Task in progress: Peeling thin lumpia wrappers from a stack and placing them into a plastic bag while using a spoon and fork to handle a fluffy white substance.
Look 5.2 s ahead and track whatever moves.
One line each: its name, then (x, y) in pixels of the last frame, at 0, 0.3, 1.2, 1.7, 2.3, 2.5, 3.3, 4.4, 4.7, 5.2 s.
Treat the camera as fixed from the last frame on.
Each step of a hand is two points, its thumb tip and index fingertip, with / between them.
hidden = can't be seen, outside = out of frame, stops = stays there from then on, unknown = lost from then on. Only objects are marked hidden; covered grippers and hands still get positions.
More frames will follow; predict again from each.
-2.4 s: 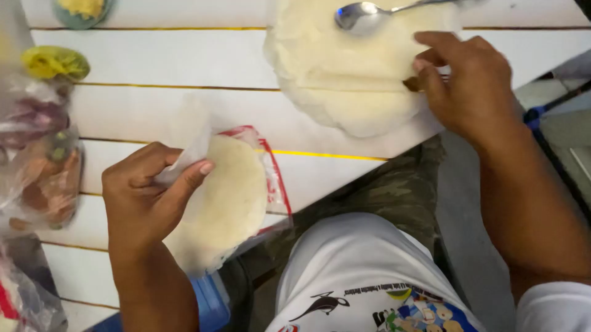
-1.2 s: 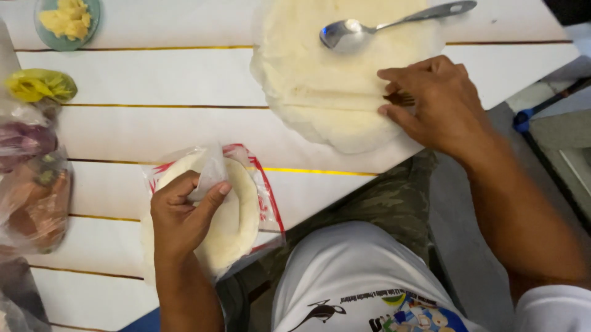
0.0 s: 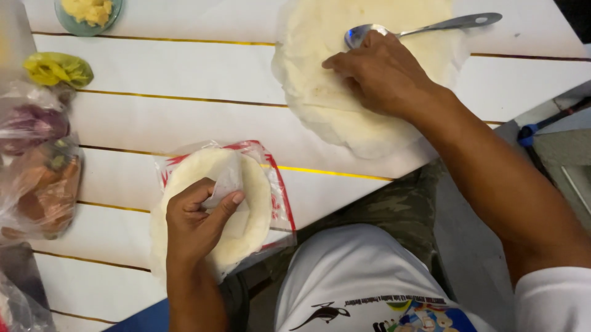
thin round lumpia wrapper: (229, 189) (228, 190) (226, 194) (224, 197) (223, 197) (224, 196) (222, 191) (234, 183) (244, 172) (246, 138)
left hand: (239, 193)/(202, 213) (237, 194)/(210, 215) (235, 196)/(217, 214) (231, 197)/(216, 215) (230, 197)/(207, 221) (231, 197)/(212, 217) (230, 193)/(191, 216) (242, 186)/(227, 202) (254, 175)/(239, 191) (256, 147)/(247, 150)
right hand: (346, 77)/(326, 64) (344, 74)/(326, 65) (337, 79)/(324, 75) (339, 75)/(333, 76) (338, 77)/(328, 74) (339, 78)/(333, 75) (326, 119)/(321, 90) (353, 127)/(371, 121) (347, 162)/(342, 151) (387, 153)/(390, 137)

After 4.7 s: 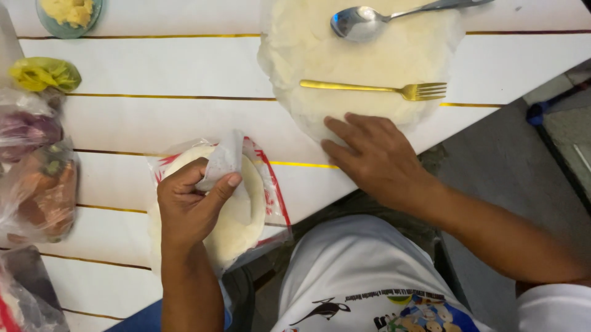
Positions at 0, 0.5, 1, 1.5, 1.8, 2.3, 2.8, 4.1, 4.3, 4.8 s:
thin round lumpia wrapper: (227, 171) (224, 136) (367, 43) (352, 8) (340, 46) (344, 73) (342, 82) (331, 68) stops
left hand: (238, 174)/(223, 191) (236, 145)/(228, 149) outside/(363, 0) outside (304, 53)/(301, 34) (315, 101)/(302, 76) (314, 106)/(295, 93) (277, 67)/(277, 49) (285, 76)/(275, 49) (348, 112)/(347, 103)
right hand: (334, 155)/(328, 144) (375, 144)/(376, 128) (391, 135)/(390, 116) (443, 29)/(417, 6) (386, 63)/(383, 42) (387, 81)/(392, 54) (384, 84)/(388, 63) (369, 88)/(376, 75) (369, 88)/(377, 74) (419, 89)/(424, 72)

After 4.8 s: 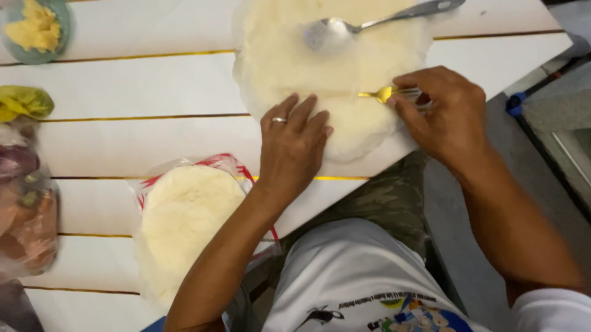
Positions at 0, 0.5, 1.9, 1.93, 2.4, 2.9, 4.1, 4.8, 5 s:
gold fork: (356, 95) (437, 76) (346, 102) stops
silver spoon: (380, 21) (380, 21) (380, 21) (380, 21) (378, 23) outside (387, 28) (348, 107) (349, 112)
left hand: (326, 125)/(324, 116) (327, 130)/(324, 120) (337, 136)/(328, 125) (338, 135)/(329, 125) (347, 138)/(337, 121) (346, 138)/(337, 121) (314, 110)/(306, 87) (325, 126)/(325, 108) (323, 123)/(329, 116)
right hand: (394, 98)/(397, 82) (480, 71)/(497, 54) (433, 70)/(439, 59) (435, 60)/(440, 51) (386, 25)/(376, 16) outside/(428, 3) (395, 30)/(385, 20) (357, 109)/(349, 104) (370, 99)/(365, 96)

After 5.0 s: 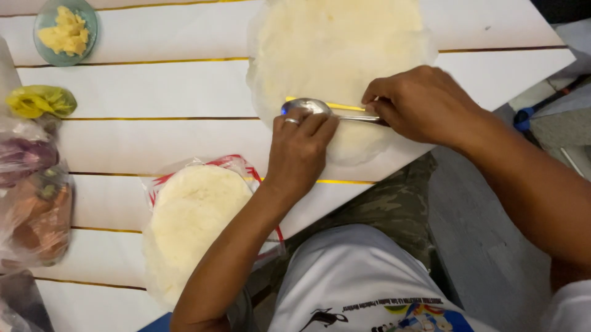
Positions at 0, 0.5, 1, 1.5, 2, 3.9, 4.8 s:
gold fork: (351, 108) (359, 107) (376, 79) (376, 65) (376, 64) (354, 64) (354, 64)
silver spoon: (356, 118) (362, 123) (365, 119) (366, 110) (363, 112) (294, 171) (294, 171)
left hand: (330, 128)/(336, 121) (330, 120)/(340, 114) (330, 119)/(341, 114) (326, 116)/(341, 115) (318, 116)/(331, 107) (174, 265)/(148, 248) (196, 306)/(172, 300)
right hand: (376, 105)/(371, 103) (362, 111)/(362, 108) (389, 75)/(384, 83) (384, 66)/(389, 61) (390, 67)/(390, 61) unknown

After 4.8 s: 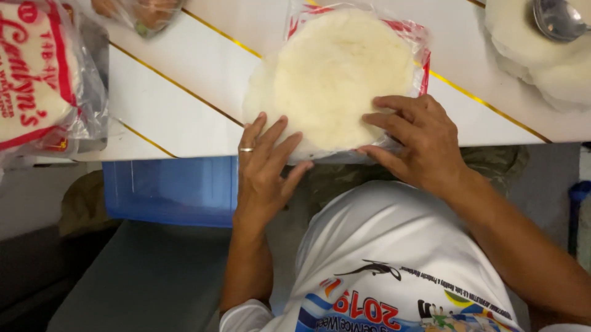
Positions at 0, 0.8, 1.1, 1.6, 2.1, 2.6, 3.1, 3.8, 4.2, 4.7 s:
thin round lumpia wrapper: (319, 97) (316, 94) (330, 84) (339, 69) (355, 74) (334, 73) (366, 87) (352, 114) (355, 117) (350, 113)
left hand: (310, 160)/(299, 138) (279, 147)/(282, 144) (307, 141)/(298, 133) (294, 77)/(283, 64) (310, 61)/(307, 63) (341, 49)/(339, 52) (417, 101)/(418, 72) (390, 139)/(392, 117) (380, 161)/(372, 138) (394, 175)/(386, 150)
right hand: (360, 145)/(367, 119) (344, 152)/(357, 119) (354, 118)/(349, 113) (400, 81)/(398, 78) (416, 66)/(413, 68) (405, 116)/(440, 62) (428, 123)/(420, 87) (417, 130)/(404, 124) (416, 132)/(407, 128) (397, 152)/(400, 129)

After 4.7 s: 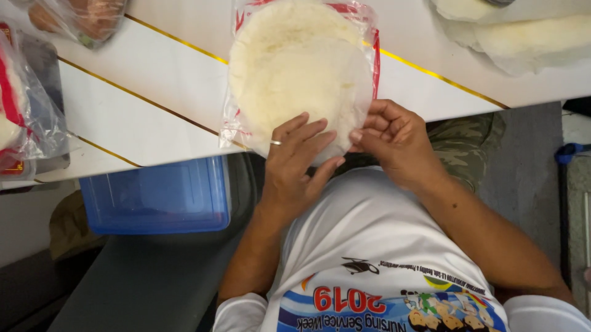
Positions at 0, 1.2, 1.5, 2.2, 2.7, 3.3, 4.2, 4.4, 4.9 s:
thin round lumpia wrapper: (312, 101) (321, 85) (311, 78) (300, 87) (315, 76) (336, 72) stops
left hand: (345, 158)/(333, 134) (325, 150)/(321, 142) (313, 146)/(315, 138) (292, 129)/(285, 111) (328, 129)/(331, 108) (323, 150)/(317, 124) (344, 142)/(339, 133) (339, 136)/(335, 133) (332, 127)/(330, 128)
right hand: (352, 134)/(354, 111) (360, 139)/(364, 99) (349, 144)/(359, 93) (327, 158)/(325, 120) (340, 141)/(346, 105) (379, 106)/(382, 87) (360, 134)/(380, 85) (362, 132)/(380, 84) (359, 123)/(380, 83)

